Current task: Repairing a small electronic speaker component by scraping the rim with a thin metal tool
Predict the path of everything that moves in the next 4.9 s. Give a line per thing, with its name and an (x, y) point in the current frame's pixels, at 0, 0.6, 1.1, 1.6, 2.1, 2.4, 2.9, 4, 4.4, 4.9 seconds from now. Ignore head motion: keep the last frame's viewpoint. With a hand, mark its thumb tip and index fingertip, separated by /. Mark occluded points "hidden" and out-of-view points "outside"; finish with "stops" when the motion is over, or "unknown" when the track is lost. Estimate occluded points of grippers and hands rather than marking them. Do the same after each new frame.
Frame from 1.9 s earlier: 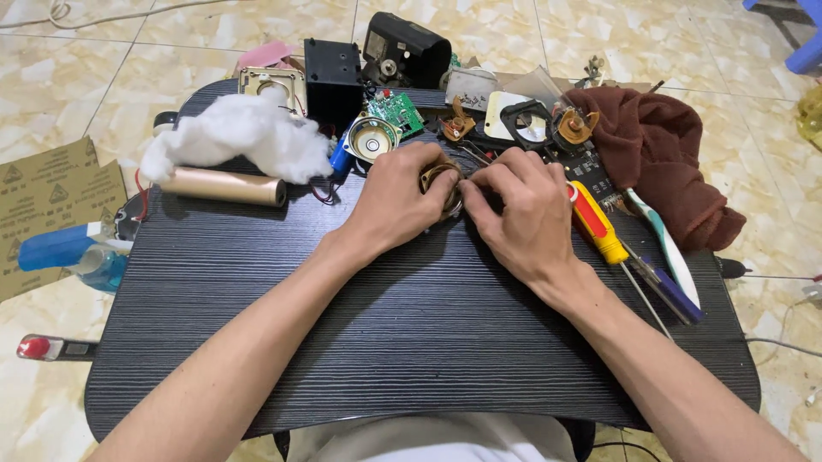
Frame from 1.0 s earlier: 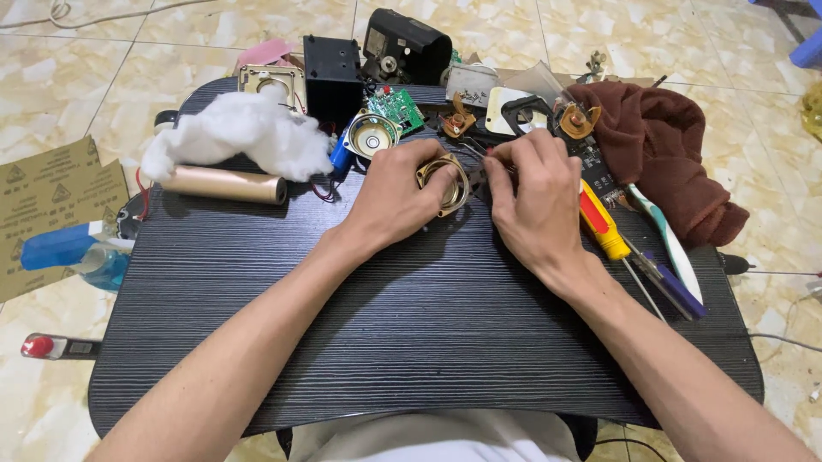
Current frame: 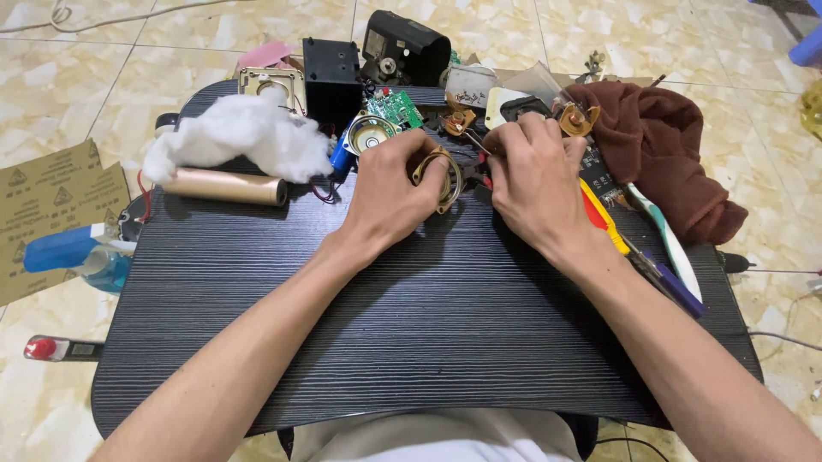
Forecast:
small brass speaker frame: (438, 178) (437, 176) (420, 163) (422, 160) stops
metal tweezers: (479, 144) (475, 139) (482, 163) (473, 185) (492, 175) (497, 166) (518, 167) (518, 172) (517, 168) (515, 165)
left hand: (439, 160)/(443, 165) (435, 162)/(438, 163) (423, 146)/(427, 146) (428, 150)/(432, 144) (430, 151)/(444, 148) (419, 149)/(437, 146) (427, 154)/(440, 154) stops
right hand: (490, 158)/(488, 148) (491, 148)/(479, 140) (488, 157)/(470, 142) (477, 153)/(456, 166) (489, 170)/(475, 136) (498, 146)/(485, 142) (482, 152)/(471, 140) (461, 169)/(475, 172) (465, 166)/(481, 171) (467, 162)/(485, 168)

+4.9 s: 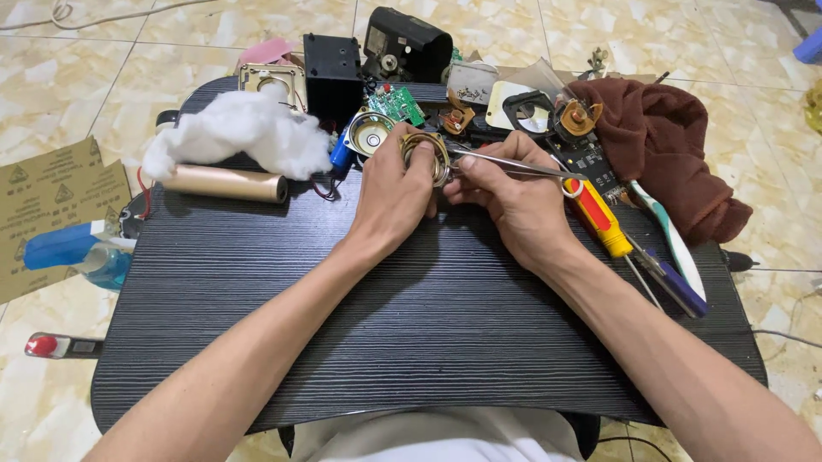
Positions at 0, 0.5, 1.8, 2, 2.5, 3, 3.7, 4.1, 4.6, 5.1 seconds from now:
metal tweezers: (514, 163) (514, 164) (512, 158) (533, 155) (523, 156) (532, 152) (522, 157) stops
right hand: (466, 160)/(485, 166) (467, 159)/(488, 166) (468, 151)/(485, 158) (491, 136)/(503, 145) (470, 149)/(484, 156) (495, 133)/(505, 142) (476, 145)/(488, 154) (470, 152)/(485, 161) stops

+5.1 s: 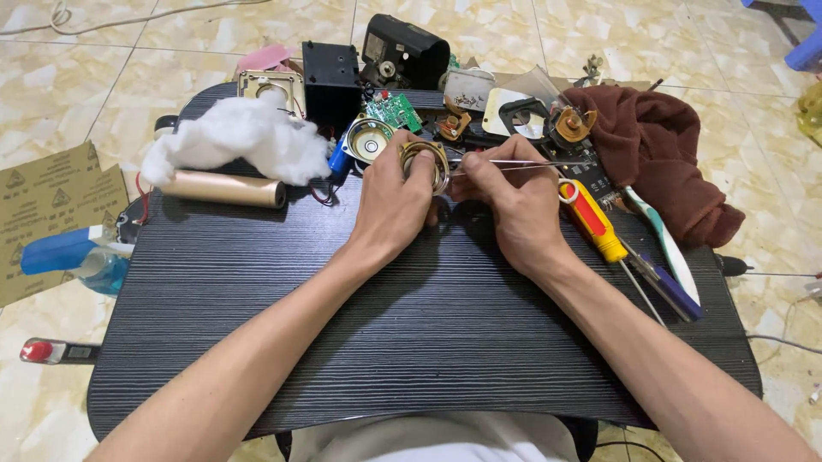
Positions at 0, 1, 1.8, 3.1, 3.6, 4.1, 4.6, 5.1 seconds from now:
small brass speaker frame: (426, 167) (426, 167) (426, 168) (432, 172) (436, 180) (443, 186) (432, 163) (435, 168)
left hand: (427, 158)/(440, 160) (426, 159)/(440, 161) (429, 159)/(441, 160) (434, 164)/(447, 168) (446, 177)/(454, 183) (448, 196)/(459, 186) (439, 156)/(448, 161) (439, 160)/(444, 171)
right hand: (467, 155)/(480, 169) (465, 157)/(478, 166) (463, 159)/(478, 167) (472, 153)/(484, 164) (466, 158)/(479, 165) (461, 155)/(473, 154) (465, 160)/(476, 167) (457, 168)/(471, 179)

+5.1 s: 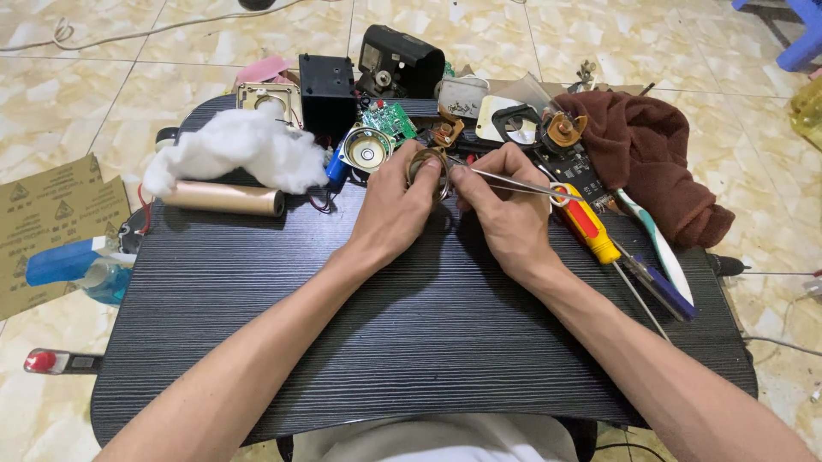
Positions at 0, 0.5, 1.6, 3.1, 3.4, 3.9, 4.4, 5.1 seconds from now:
left hand: (433, 165)/(439, 175) (426, 157)/(437, 165) (431, 160)/(434, 168) (431, 163)/(437, 173) (434, 166)/(441, 177) (436, 166)/(443, 175) (431, 162)/(435, 170) (440, 184)/(444, 193)
right hand: (451, 172)/(465, 183) (447, 183)/(461, 195) (455, 169)/(468, 183) (453, 165)/(462, 181) (457, 160)/(466, 174) (461, 159)/(469, 174) (448, 166)/(460, 184) (466, 155)/(473, 177)

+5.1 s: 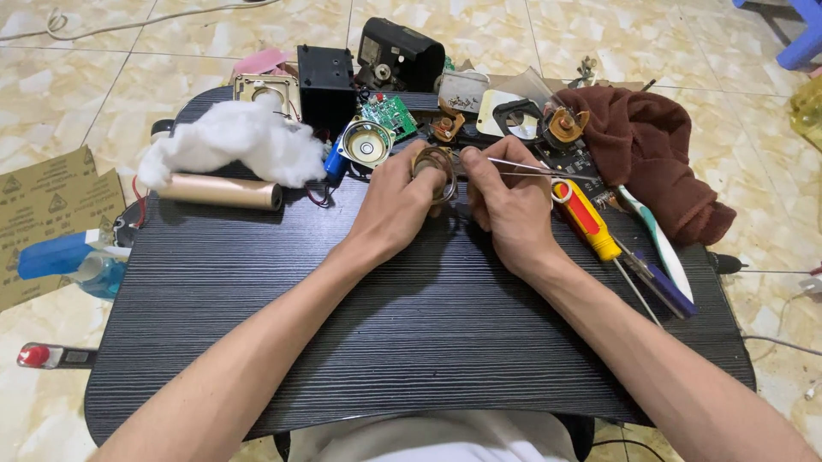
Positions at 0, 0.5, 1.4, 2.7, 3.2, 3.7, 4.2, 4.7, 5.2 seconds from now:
small brass speaker frame: (434, 173) (443, 181) (433, 170) (420, 168) stops
metal tweezers: (524, 168) (528, 170) (520, 173) (511, 179) (512, 182) (514, 181) stops
left hand: (441, 179)/(445, 188) (446, 200)/(454, 196) (443, 159)/(450, 167) (422, 151)/(436, 167) (421, 151)/(433, 171) (422, 147)/(432, 167) (430, 155)/(436, 172) stops
right hand: (468, 150)/(475, 173) (467, 151)/(476, 171) (461, 162)/(477, 161) (459, 162)/(454, 150) (459, 165)/(453, 155) stops

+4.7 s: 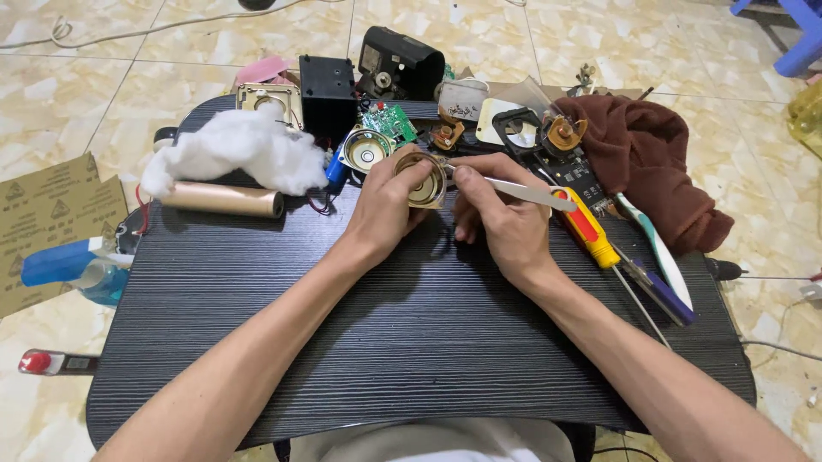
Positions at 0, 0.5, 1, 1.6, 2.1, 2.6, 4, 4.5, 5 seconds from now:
metal tweezers: (514, 189) (516, 187) (518, 187) (516, 186) (516, 186) (516, 187) (499, 206) (510, 198) (503, 208)
left hand: (426, 163)/(433, 182) (427, 159)/(433, 179) (424, 158)/(431, 175) (422, 158)/(430, 174) (429, 159)/(437, 180) (440, 184)/(436, 166) (416, 150)/(421, 161) (429, 160)/(429, 175) (422, 151)/(426, 163)
right hand: (459, 174)/(449, 168) (461, 172)/(452, 166) (461, 174)/(454, 168) (462, 172)/(453, 165) (461, 171)/(455, 167) (463, 167)/(459, 164) (443, 178)/(447, 183) (452, 171)/(453, 175) (448, 176)/(450, 181)

